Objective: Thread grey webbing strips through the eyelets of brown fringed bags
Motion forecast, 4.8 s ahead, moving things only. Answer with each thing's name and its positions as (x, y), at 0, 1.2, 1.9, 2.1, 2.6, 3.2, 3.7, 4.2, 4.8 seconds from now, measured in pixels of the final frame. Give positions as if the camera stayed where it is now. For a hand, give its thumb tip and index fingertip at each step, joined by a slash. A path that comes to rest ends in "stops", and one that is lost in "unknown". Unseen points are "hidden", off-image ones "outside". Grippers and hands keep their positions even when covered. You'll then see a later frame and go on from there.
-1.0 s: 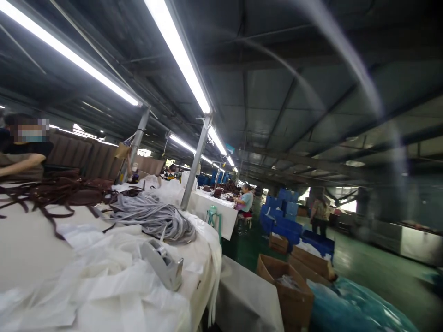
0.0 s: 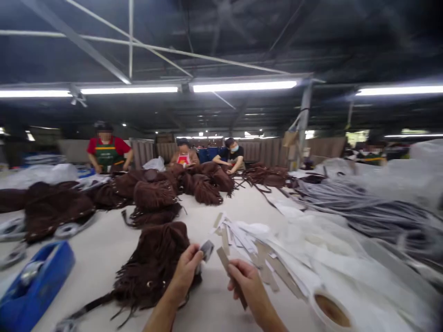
coiled strap in grey sleeve: (206, 252) (216, 255) (211, 253) (215, 259) (216, 266) (216, 273) (218, 280) (218, 274) (217, 267)
cardboard strip: (230, 274) (213, 249) (218, 258) (213, 256) (217, 263) (219, 270) (220, 278) (223, 271) (220, 261)
left hand: (201, 251)/(202, 255) (214, 261)/(213, 263) (211, 252)/(211, 257) (214, 258)/(212, 263) (218, 272)/(219, 274) (214, 279)/(217, 280) (213, 285)/(214, 287) (218, 276)/(219, 275) (215, 268)/(215, 274)
right hand: (220, 264)/(219, 270) (218, 250)/(223, 257) (224, 262)/(220, 252) (222, 269)/(218, 271) (218, 274)/(224, 276) (219, 273)/(225, 273) (218, 276)/(216, 276) (221, 260)/(222, 268) (219, 267)/(215, 258)

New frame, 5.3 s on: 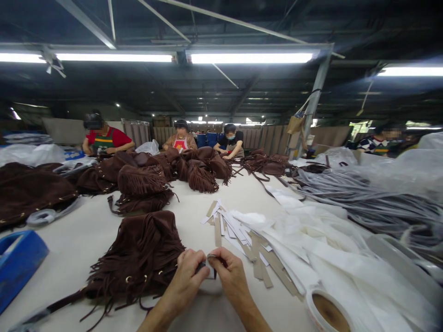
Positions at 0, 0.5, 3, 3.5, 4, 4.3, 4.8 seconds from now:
coiled strap in grey sleeve: (207, 268) (207, 270) hidden hidden (212, 252) (210, 256) (210, 259)
cardboard strip: (210, 267) (209, 269) hidden hidden (214, 250) (213, 253) (213, 256)
right hand: (210, 257)/(210, 264) (208, 259)/(208, 265) outside outside outside (236, 277)/(238, 289) (216, 261)/(218, 276)

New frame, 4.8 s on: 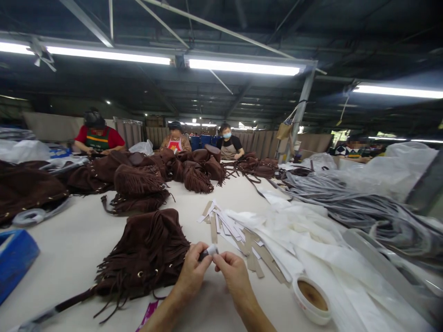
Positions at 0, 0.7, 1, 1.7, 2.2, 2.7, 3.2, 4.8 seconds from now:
coiled strap in grey sleeve: (208, 253) (210, 259) (211, 258) (216, 261) (220, 265) (218, 268) (216, 275) hidden
cardboard strip: (212, 250) (211, 256) (211, 255) (216, 258) (221, 263) (219, 265) (218, 272) hidden
left hand: (211, 255)/(211, 257) (211, 252)/(207, 260) (211, 251)/(207, 259) (212, 255)/(215, 257) (217, 265)/(221, 268) (214, 273)/(216, 273) (212, 290)/(214, 272) unknown
right hand: (214, 254)/(217, 268) (214, 270)/(217, 265) (211, 262)/(218, 258) (216, 266)/(222, 275) (224, 266)/(223, 276) (223, 270)/(223, 276) (225, 271)/(217, 272) unknown

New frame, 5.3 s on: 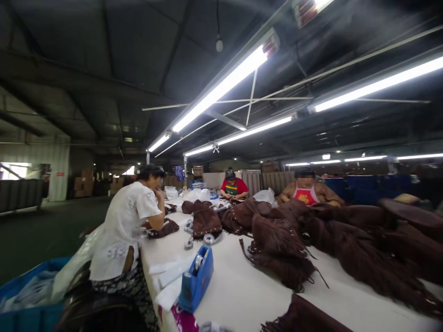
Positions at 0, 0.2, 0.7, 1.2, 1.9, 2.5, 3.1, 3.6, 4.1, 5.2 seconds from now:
brown fringed bag: (305, 315) (305, 315) (305, 315) (305, 315) (305, 315) (305, 315) (305, 315) (305, 315) outside outside

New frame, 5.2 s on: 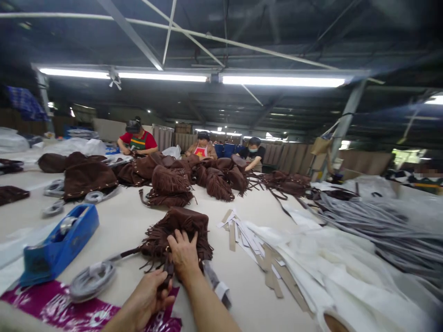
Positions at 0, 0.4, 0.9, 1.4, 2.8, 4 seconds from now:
brown fringed bag: (179, 235) (178, 237) (177, 244) (176, 242) (174, 243) (176, 238)
left hand: (168, 271)/(169, 274) (178, 272)/(173, 275) (167, 280)/(167, 283) (166, 280)/(166, 284) (161, 276)/(163, 276) (165, 270)/(159, 272)
right hand: (168, 248)/(168, 239) (177, 259)/(174, 247) outside outside outside (174, 264)/(174, 268)

